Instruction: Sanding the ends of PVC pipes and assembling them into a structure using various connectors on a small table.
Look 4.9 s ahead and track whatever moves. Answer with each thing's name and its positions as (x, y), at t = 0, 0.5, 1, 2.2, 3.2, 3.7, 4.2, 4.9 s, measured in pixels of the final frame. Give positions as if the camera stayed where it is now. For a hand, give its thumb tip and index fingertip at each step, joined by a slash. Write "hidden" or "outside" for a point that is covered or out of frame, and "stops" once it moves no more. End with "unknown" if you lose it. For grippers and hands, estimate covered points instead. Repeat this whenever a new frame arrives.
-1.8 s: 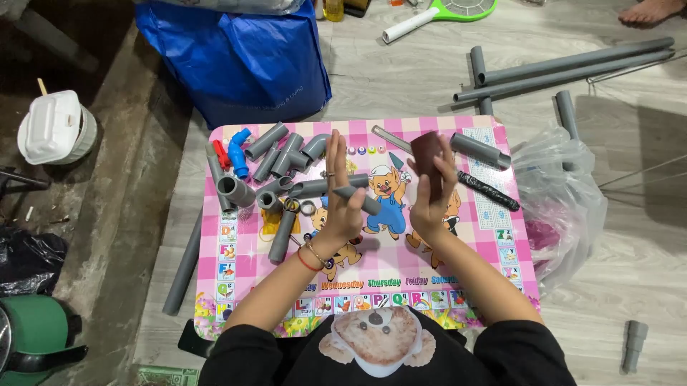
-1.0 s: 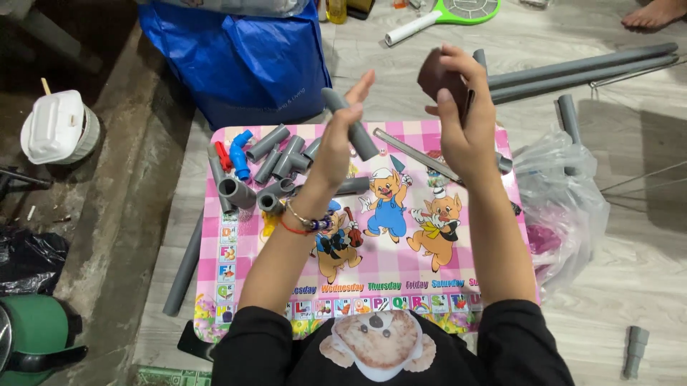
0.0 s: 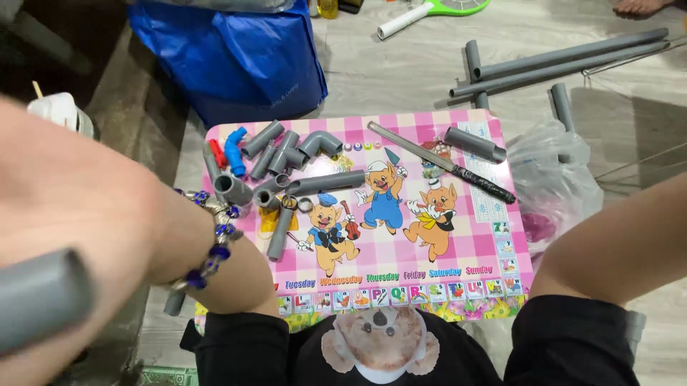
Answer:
short gray PVC pipe with angled end: (38, 300) (374, 218) hidden (310, 181) (364, 228) stops
folded brown sandpaper: (390, 177) (393, 196) (368, 219) (471, 176) (384, 205) (368, 215) (379, 218) (382, 214)
left hand: (196, 170)/(230, 143) (384, 228)/(382, 223) (368, 232)/(376, 217) (313, 168)/(309, 133) (376, 243)/(378, 226) (361, 245)/(372, 228) (368, 243)/(370, 236) (368, 241)/(368, 230)
right hand: (656, 15)/(616, 16) (407, 205)/(385, 182) (367, 235)/(354, 227) (483, 204)/(499, 172) (380, 220)/(363, 210) (369, 235)/(356, 226) (384, 232)/(365, 232) (385, 229)/(368, 230)

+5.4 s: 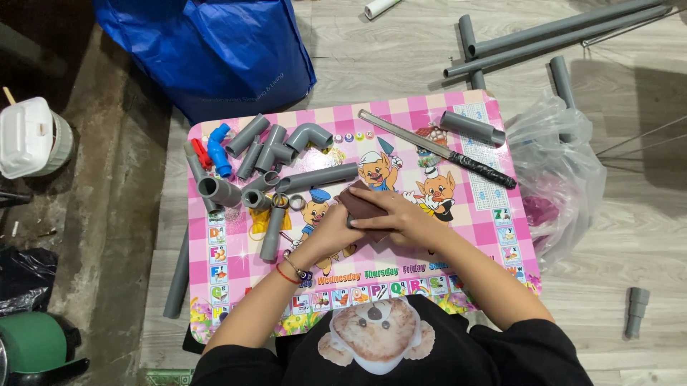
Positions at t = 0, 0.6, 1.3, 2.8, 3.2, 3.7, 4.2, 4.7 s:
short gray PVC pipe with angled end: (352, 221) (360, 216) (353, 207) (355, 207) (356, 206) (359, 212) hidden hidden
folded brown sandpaper: (365, 212) (379, 206) (375, 215) (366, 198) (365, 200) (369, 199) (363, 208) (367, 205)
left hand: (364, 229)/(365, 227) (365, 234)/(363, 224) (361, 219)/(361, 212) (361, 221)/(365, 208) (362, 217)/(362, 206) (363, 228)/(369, 210) (360, 236)/(376, 200) (361, 239)/(374, 203)
right hand: (373, 220)/(349, 225) (396, 211)/(363, 199) (384, 222)/(359, 212) (367, 232)/(361, 189) (366, 238)/(359, 191) (368, 239)/(361, 192) (364, 245)/(350, 213) (366, 248)/(349, 216)

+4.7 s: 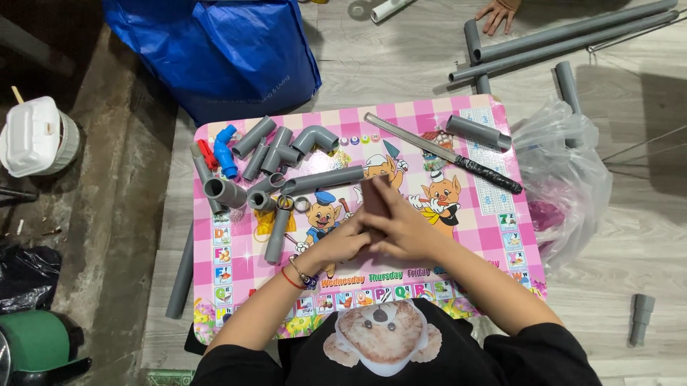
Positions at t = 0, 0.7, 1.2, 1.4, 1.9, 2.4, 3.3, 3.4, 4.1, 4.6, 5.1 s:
folded brown sandpaper: (375, 207) (381, 207) (391, 209) (397, 215) (416, 202) (386, 229) (394, 226) (386, 234) (388, 235) (388, 230) (395, 231)
left hand: (367, 241)/(381, 206) (369, 230)/(384, 214) (389, 229)/(385, 216) (391, 232)/(381, 224) (385, 233)/(374, 213) (383, 243)/(381, 225) (382, 244)/(380, 226) (382, 248)/(383, 224) (385, 248)/(386, 225) (384, 247)/(384, 221) (381, 247)/(382, 230)
right hand: (373, 251)/(357, 218) (372, 244)/(361, 214) (384, 235)/(391, 194) (388, 218)/(392, 183) (411, 195)/(411, 194) (380, 239)/(383, 217) (388, 237)/(402, 214) (377, 248)/(390, 223) (379, 254)/(388, 218) (384, 245)/(390, 215) (391, 227)/(395, 216)

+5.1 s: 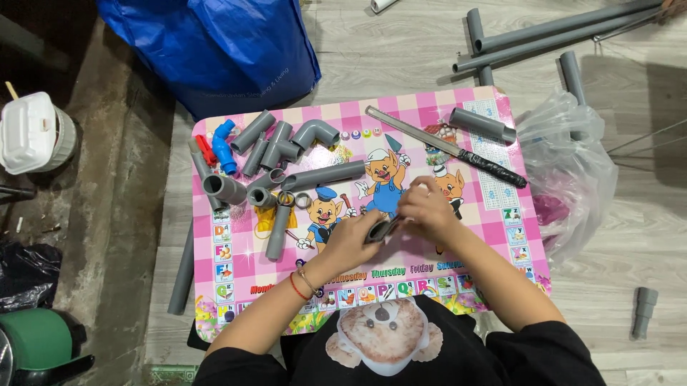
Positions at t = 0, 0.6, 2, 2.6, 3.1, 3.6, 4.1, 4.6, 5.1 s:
short gray PVC pipe with angled end: (378, 231) (375, 226) (370, 225) (369, 231) (369, 232) (368, 232) (365, 231) (363, 229) (359, 226)
folded brown sandpaper: (394, 226) (388, 223) (465, 180) (477, 188) (478, 187) (478, 187) (470, 181) (466, 173) (438, 171)
left hand: (380, 242)/(381, 225) (374, 239)/(378, 220) (382, 227)/(371, 225) (387, 226)/(367, 236) (388, 228)/(366, 238) (387, 227)/(365, 239) (384, 225)/(366, 240) (381, 223)/(365, 238) (372, 221)/(359, 237)
right hand: (390, 222)/(394, 212) (383, 226)/(386, 207) (472, 171)/(477, 163) (493, 200)/(499, 183) (489, 199)/(496, 181) (492, 198)/(497, 181) (483, 185)/(488, 169) (477, 169)/(481, 160) (441, 164)/(448, 155)

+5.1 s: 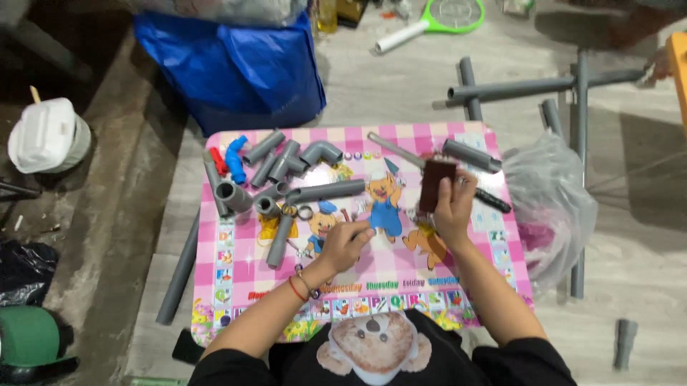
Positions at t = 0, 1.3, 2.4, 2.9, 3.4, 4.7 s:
short gray PVC pipe with angled end: (360, 235) (369, 233) (376, 244) stops
folded brown sandpaper: (437, 187) (384, 232) (388, 247) (379, 257) (388, 246) (387, 249)
left hand: (372, 230)/(359, 246) (362, 220)/(368, 238) (373, 228)/(373, 238) stops
right hand: (439, 180)/(446, 172) (391, 230)/(391, 225) (393, 243)/(395, 235) (381, 247)/(386, 249) (398, 239)/(398, 233) (385, 248)/(391, 237)

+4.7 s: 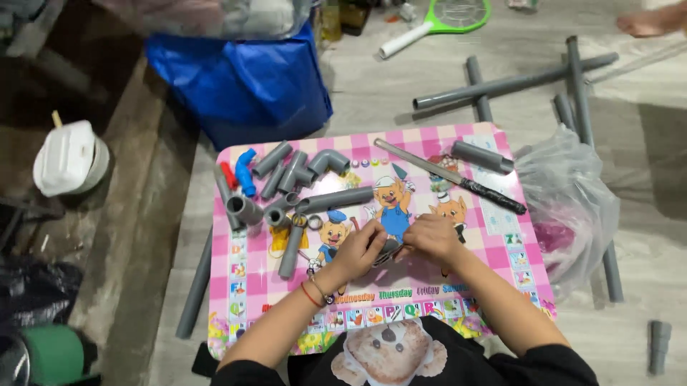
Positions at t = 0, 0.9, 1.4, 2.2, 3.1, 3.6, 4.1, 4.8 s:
folded brown sandpaper: (395, 253) (398, 244) (400, 246) (396, 227) (402, 242) (405, 236) (402, 242) (401, 247)
right hand: (393, 252)/(399, 240) (397, 242)/(404, 229) (396, 248)/(403, 230) (392, 242)/(405, 213) (396, 243)/(405, 228) (401, 234)/(413, 225) (398, 240)/(410, 233) (401, 245)/(410, 234)

